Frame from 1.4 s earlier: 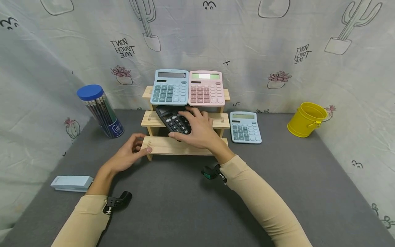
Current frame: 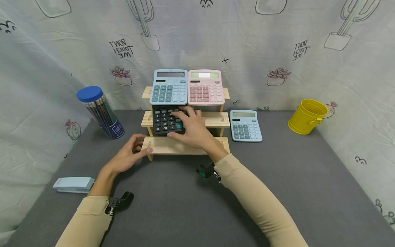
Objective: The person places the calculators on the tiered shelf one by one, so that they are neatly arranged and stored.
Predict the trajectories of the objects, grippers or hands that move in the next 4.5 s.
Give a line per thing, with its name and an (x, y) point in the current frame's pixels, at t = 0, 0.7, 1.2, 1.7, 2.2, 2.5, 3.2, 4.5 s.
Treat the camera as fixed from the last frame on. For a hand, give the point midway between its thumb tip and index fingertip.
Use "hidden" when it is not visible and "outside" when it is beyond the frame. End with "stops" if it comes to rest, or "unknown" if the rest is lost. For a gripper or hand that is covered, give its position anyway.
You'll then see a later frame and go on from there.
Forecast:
right hand: (167, 123) (163, 121) (163, 120) (163, 120) (167, 124) (179, 131) (202, 140) (236, 130)

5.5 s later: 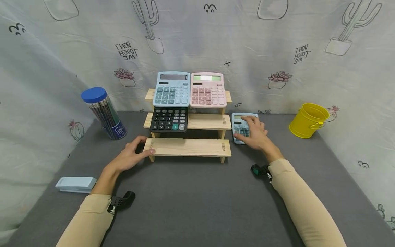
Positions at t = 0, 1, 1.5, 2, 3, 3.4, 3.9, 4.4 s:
light blue calculator: (246, 128) (246, 129) (251, 130) (258, 129) (255, 131) (245, 133) (230, 135) (222, 133)
right hand: (236, 126) (238, 128) (244, 128) (251, 130) (249, 135) (238, 138) (224, 141) (215, 141)

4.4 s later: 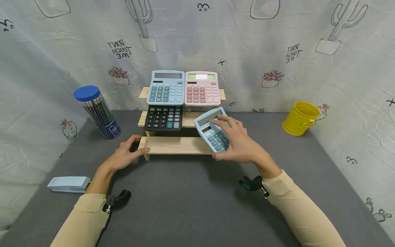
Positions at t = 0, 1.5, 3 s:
light blue calculator: (215, 131) (202, 122) (200, 116)
right hand: (210, 139) (196, 129) (197, 125)

